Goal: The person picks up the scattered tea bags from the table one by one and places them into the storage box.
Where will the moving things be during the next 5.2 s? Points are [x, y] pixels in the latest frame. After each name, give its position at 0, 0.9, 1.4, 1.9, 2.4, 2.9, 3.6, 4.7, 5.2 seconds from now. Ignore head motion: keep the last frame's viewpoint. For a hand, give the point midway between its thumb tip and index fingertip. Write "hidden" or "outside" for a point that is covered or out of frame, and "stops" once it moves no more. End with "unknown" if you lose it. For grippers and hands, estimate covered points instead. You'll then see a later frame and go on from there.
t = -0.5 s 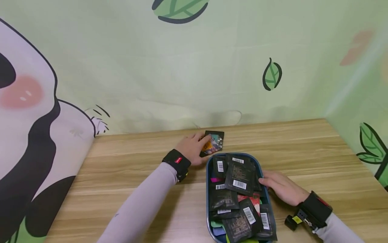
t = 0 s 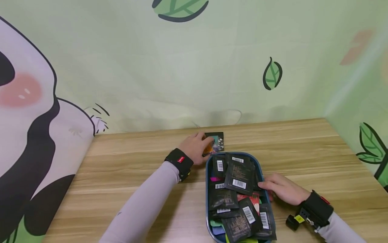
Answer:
black tea bag with orange label: [209, 146] [198, 151] [193, 154] [191, 153] [191, 153] [191, 151] [235, 175] [226, 181] [226, 181]
left hand: [209, 145] [195, 149] [191, 152] [189, 151] [189, 151] [190, 147] [234, 166] [209, 141] [208, 144]

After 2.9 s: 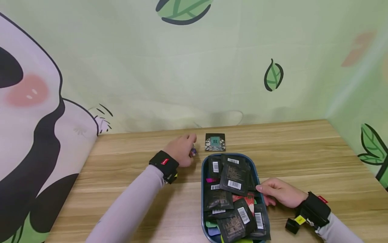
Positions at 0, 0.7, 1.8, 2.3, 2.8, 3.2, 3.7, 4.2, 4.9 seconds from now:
black tea bag with orange label: [193, 151] [237, 174] [228, 180] stops
black tea bag with teal label: [215, 142] [215, 142] [215, 142] [214, 143] [194, 146] [189, 150] [194, 149] [218, 158] [237, 197]
left hand: [191, 147] [235, 166] [210, 141] [210, 145] [193, 147] [188, 148] [191, 148] [215, 156] [231, 175]

